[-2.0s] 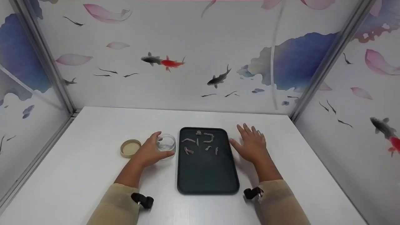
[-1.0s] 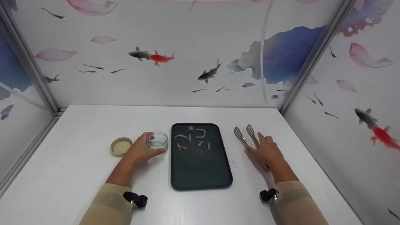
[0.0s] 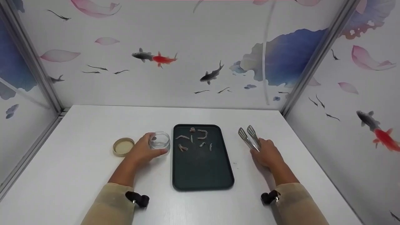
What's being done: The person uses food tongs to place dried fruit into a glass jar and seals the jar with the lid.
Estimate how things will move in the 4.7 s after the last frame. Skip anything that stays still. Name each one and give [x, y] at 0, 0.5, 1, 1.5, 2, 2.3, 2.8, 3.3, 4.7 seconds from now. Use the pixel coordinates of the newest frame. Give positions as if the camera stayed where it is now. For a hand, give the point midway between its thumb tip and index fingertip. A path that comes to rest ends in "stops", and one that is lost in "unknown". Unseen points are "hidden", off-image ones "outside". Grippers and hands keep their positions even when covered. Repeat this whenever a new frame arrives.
metal food tongs: [254, 144] [252, 138] [244, 135] [235, 135] [228, 142] [226, 146] [227, 148] [226, 148] [210, 135]
right hand: [258, 144] [257, 140] [249, 137] [241, 139] [234, 146] [233, 150] [233, 153] [233, 153] [214, 140]

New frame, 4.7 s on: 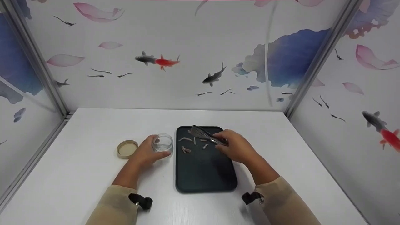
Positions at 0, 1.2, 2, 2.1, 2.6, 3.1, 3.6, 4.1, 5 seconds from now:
metal food tongs: [211, 137] [183, 140] [181, 139] [181, 139] [189, 135] [202, 133] [214, 134] [221, 137] [219, 149]
right hand: [217, 142] [190, 144] [188, 143] [188, 142] [197, 138] [209, 136] [221, 137] [227, 141] [226, 152]

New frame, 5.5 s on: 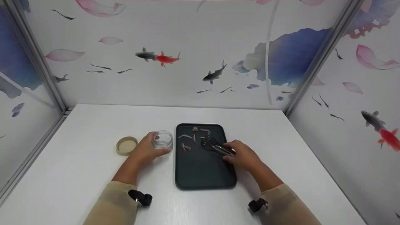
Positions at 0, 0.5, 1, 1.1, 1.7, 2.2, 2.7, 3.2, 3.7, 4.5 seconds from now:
metal food tongs: [219, 147] [220, 147] [220, 147] [219, 146] [214, 139] [206, 134] [195, 133] [186, 133] [180, 135] [180, 134]
short dried fruit piece: hidden [204, 143] [204, 143] [203, 142] [197, 135] hidden hidden hidden hidden hidden
right hand: [226, 151] [226, 151] [226, 150] [226, 149] [220, 143] [211, 138] [202, 137] [193, 136] [187, 139] [188, 138]

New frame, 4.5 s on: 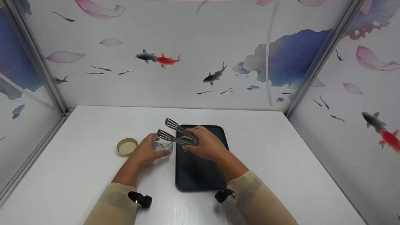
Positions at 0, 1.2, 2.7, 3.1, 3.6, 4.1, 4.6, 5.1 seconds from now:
metal food tongs: [181, 136] [208, 132] [220, 142] [219, 142] [220, 141] [220, 141] [218, 139] [208, 135]
right hand: [188, 139] [213, 136] [227, 145] [227, 146] [227, 146] [227, 146] [224, 144] [215, 140]

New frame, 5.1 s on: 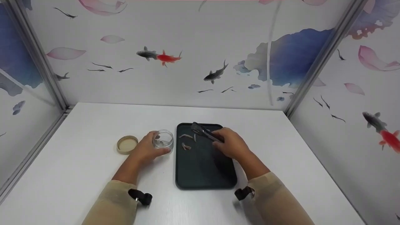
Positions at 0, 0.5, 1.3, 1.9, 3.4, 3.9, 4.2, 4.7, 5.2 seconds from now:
metal food tongs: [209, 134] [200, 132] [182, 135] [177, 135] [196, 128] [208, 129] [214, 130] [216, 132] [216, 134]
right hand: [215, 139] [206, 136] [189, 139] [185, 140] [202, 133] [214, 132] [220, 134] [224, 136] [224, 138]

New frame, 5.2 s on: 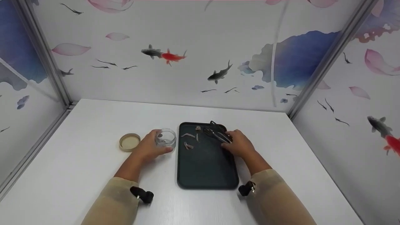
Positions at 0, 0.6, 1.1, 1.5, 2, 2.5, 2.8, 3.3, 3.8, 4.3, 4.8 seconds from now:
metal food tongs: [219, 134] [219, 134] [219, 134] [219, 133] [217, 131] [210, 129] [206, 130] [195, 131] [183, 134] stops
curved dried fruit strip: [208, 129] [208, 129] [206, 128] [206, 127] [202, 124] [194, 121] [187, 122] [175, 123] [163, 126] [161, 128] hidden
right hand: [226, 139] [227, 140] [227, 139] [227, 138] [224, 136] [217, 136] [212, 136] [202, 136] [189, 141] stops

